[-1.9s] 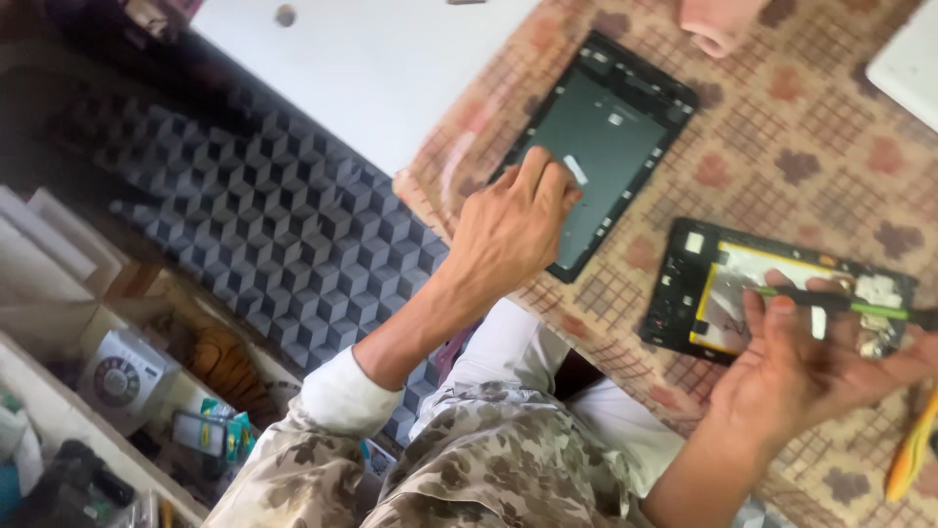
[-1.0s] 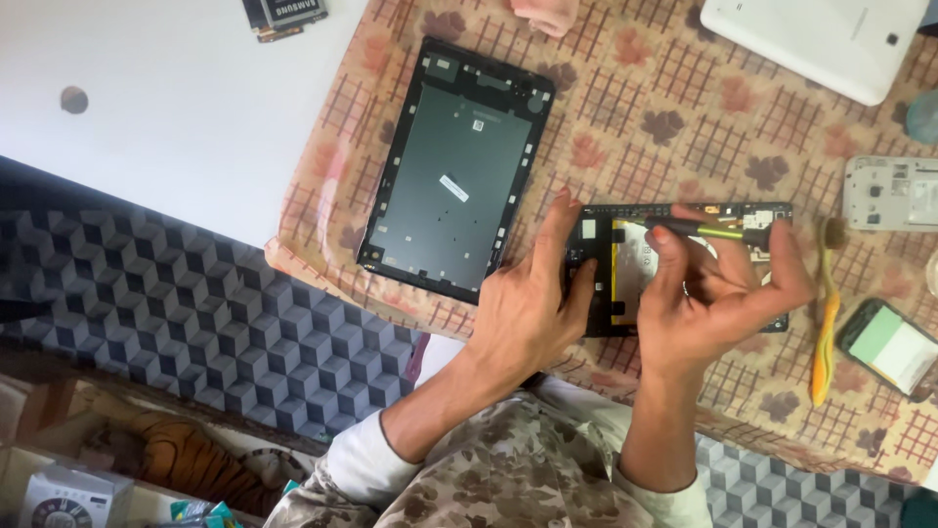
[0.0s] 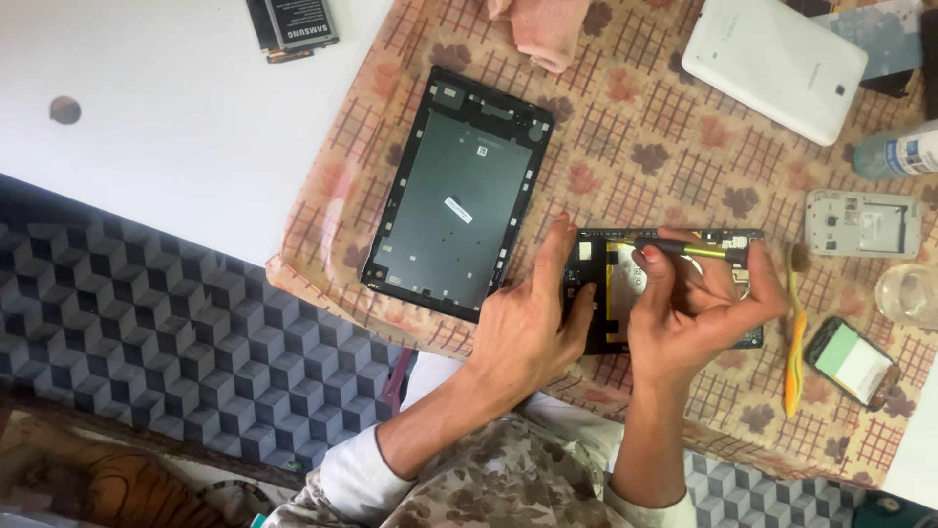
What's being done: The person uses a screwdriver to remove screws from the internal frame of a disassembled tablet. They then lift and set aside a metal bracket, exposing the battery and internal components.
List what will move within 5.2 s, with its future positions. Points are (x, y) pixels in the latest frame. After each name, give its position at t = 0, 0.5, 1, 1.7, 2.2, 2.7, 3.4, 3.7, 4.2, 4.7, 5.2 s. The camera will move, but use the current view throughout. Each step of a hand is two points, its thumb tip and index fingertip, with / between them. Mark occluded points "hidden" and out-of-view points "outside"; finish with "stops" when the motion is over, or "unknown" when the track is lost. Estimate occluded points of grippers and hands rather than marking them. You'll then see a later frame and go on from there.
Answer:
green and black screwdriver: (683, 249) (683, 249) (678, 247) (665, 212) (669, 228) (674, 226) (677, 210) (669, 212) (672, 214) (692, 221) (686, 220)
left hand: (584, 292)/(549, 216) (585, 293)/(552, 216) (583, 292)/(550, 216) (590, 292)/(559, 216) (539, 329)/(511, 266) (538, 337)/(548, 284) (593, 286)/(598, 213) (591, 277)/(585, 206) (577, 272)/(585, 205) (586, 254)/(582, 186) (584, 254)/(581, 190)
right hand: (663, 248)/(739, 252) (665, 248)/(737, 253) (659, 243)/(737, 242) (632, 220)/(719, 184) (639, 240)/(712, 200) (632, 242)/(719, 185) (635, 235)/(723, 172) (629, 233)/(711, 168) (636, 237)/(718, 175) (654, 228)/(748, 194) (653, 226)/(738, 196)

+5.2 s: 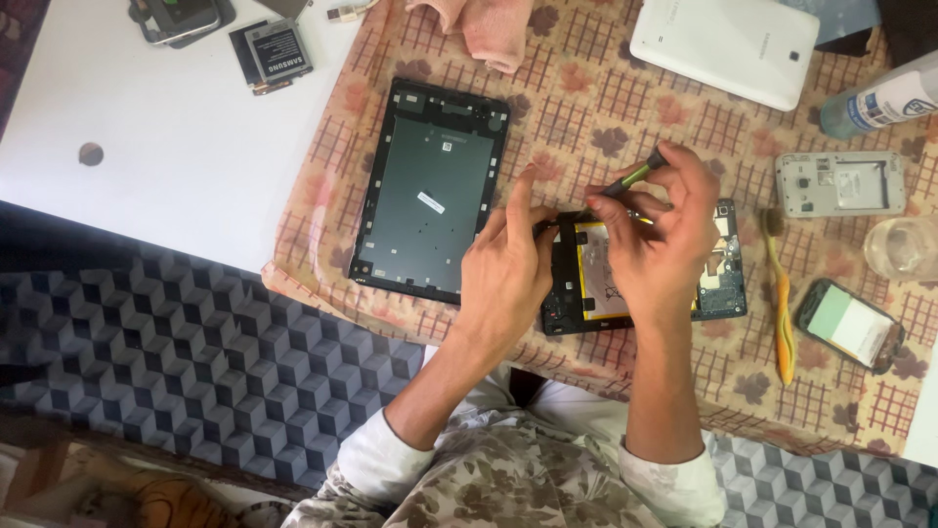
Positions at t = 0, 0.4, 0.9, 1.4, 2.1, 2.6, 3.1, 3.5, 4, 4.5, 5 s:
green and black screwdriver: (623, 183) (609, 183) (609, 183) (605, 183) (670, 193) (668, 193) (610, 197) (596, 198) (574, 197) (580, 187) (581, 187)
left hand: (545, 232)/(526, 170) (546, 232)/(524, 170) (546, 231)/(525, 170) (545, 235)/(523, 160) (559, 235)/(535, 154) (540, 244)/(502, 164) (468, 245)/(423, 189) (533, 262)/(469, 194) (418, 258)/(344, 212) (480, 294)/(452, 249) (498, 295)/(476, 264)
right hand: (598, 195)/(661, 153) (581, 202)/(644, 149) (589, 200)/(644, 143) (586, 212)/(640, 140) (628, 210)/(736, 167) (630, 211)/(740, 167) (589, 213)/(666, 174) (573, 209)/(640, 184) (554, 212)/(610, 180) (552, 201)/(608, 160) (576, 212)/(615, 174)

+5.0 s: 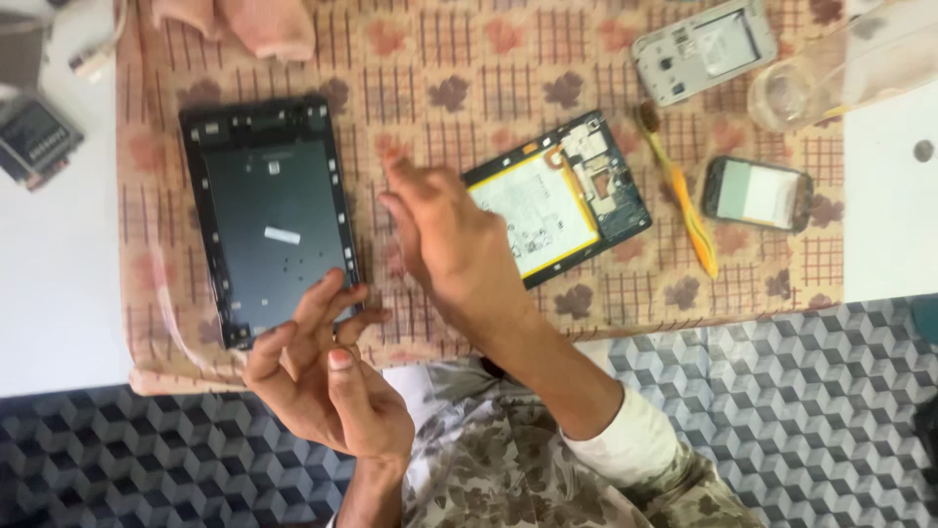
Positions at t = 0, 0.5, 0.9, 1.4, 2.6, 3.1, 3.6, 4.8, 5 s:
left hand: (335, 339)/(292, 317) (394, 291)/(288, 245) (400, 289)/(291, 242) (403, 293)/(290, 246) outside unknown
right hand: (387, 207)/(394, 158) (373, 202)/(378, 138) (370, 197)/(357, 136) (366, 215)/(357, 124) (366, 209)/(365, 122) (362, 226)/(359, 134) (385, 200)/(391, 126) (366, 219)/(352, 135) (374, 215)/(362, 122)

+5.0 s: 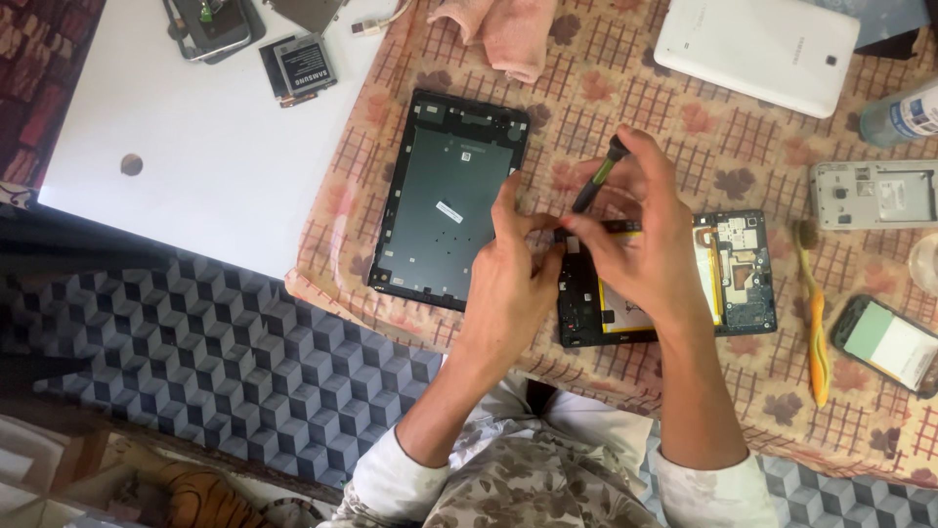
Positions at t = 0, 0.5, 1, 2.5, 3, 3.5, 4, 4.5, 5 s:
green and black screwdriver: (594, 185) (617, 178) (622, 185) (662, 388) (651, 387) (654, 389) (655, 391) (638, 380) (622, 381)
left hand: (549, 250)/(507, 172) (560, 239)/(504, 158) (525, 238)/(471, 168) (571, 356)/(548, 233) (570, 352)/(550, 231) (570, 354)/(550, 234) (569, 355)/(550, 235) (570, 354)/(548, 234) (559, 344)/(546, 234)
right hand: (582, 209)/(624, 134) (595, 204)/(656, 133) (597, 207)/(670, 138) (638, 350)/(655, 354) (607, 361)/(625, 342) (625, 349)/(627, 349) (628, 349)/(632, 356) (599, 360)/(614, 343) (583, 357)/(605, 348)

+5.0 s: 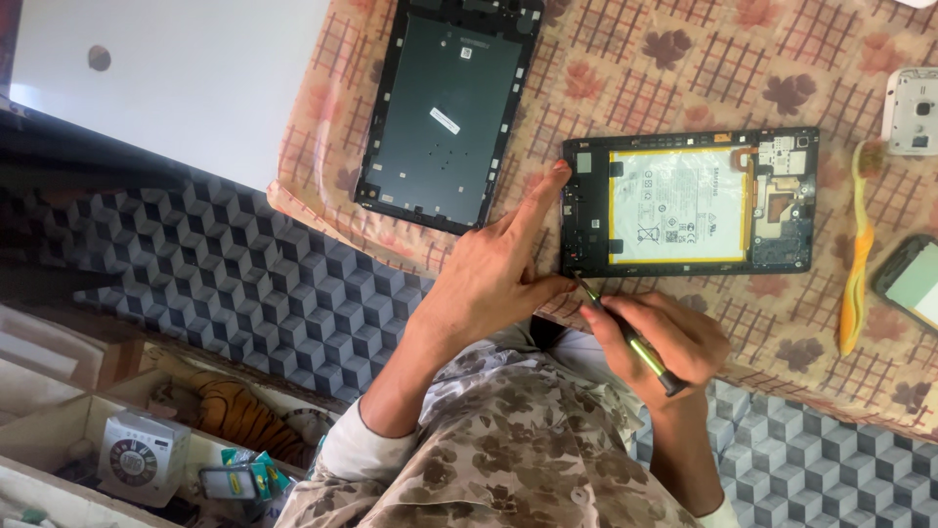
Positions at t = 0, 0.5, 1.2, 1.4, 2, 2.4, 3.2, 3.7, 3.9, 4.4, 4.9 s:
green and black screwdriver: (629, 336) (579, 352) (577, 335) (579, 344) (582, 325) (649, 341) (683, 315) (684, 315) (687, 313) (694, 303) (687, 305)
left hand: (563, 291)/(557, 164) (557, 295)/(564, 172) (554, 289)/(567, 173) (552, 288)/(565, 172) (553, 289)/(562, 170) (561, 294)/(556, 169) (589, 234)/(552, 147) (589, 233)/(561, 158) (582, 223)/(568, 165) (580, 232)/(568, 168) (576, 232)/(566, 169)
right hand: (588, 307)/(614, 299) (544, 325)/(564, 312) (550, 314)/(564, 297) (551, 316)/(569, 301) (552, 304)/(573, 280) (631, 291)/(615, 286) (649, 278)/(630, 284) (648, 274)/(628, 278) (652, 264)/(630, 274) (654, 261)/(635, 271) (647, 262)/(630, 274)

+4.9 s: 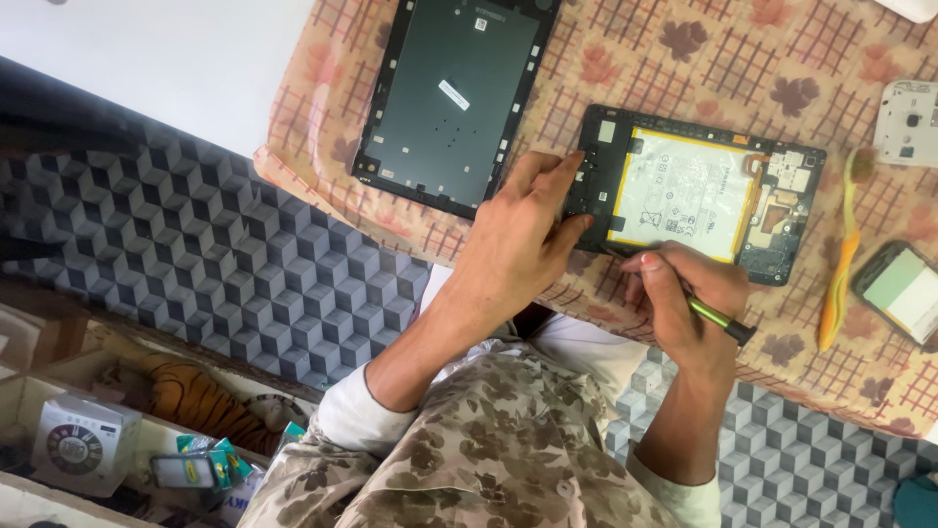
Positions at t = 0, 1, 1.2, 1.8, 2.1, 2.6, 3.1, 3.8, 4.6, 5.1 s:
green and black screwdriver: (686, 298) (600, 327) (602, 322) (627, 339) (655, 338) (697, 343) (726, 320) (639, 346) (617, 335) (638, 324)
left hand: (582, 218)/(577, 153) (573, 237)/(579, 167) (572, 244)/(576, 169) (586, 241)/(568, 204) (580, 235)/(557, 210) (563, 217)/(562, 200) (560, 239)/(555, 210) (563, 263)/(566, 254) (559, 255)/(565, 236) (557, 251)/(574, 192)
right hand: (650, 253)/(630, 265) (564, 297)/(582, 282) (569, 293)/(583, 282) (604, 297)/(606, 290) (618, 310)/(614, 295) (641, 329)/(636, 311) (661, 318)/(648, 288) (609, 285)/(628, 293) (589, 276)/(606, 282) (601, 277)/(616, 274)

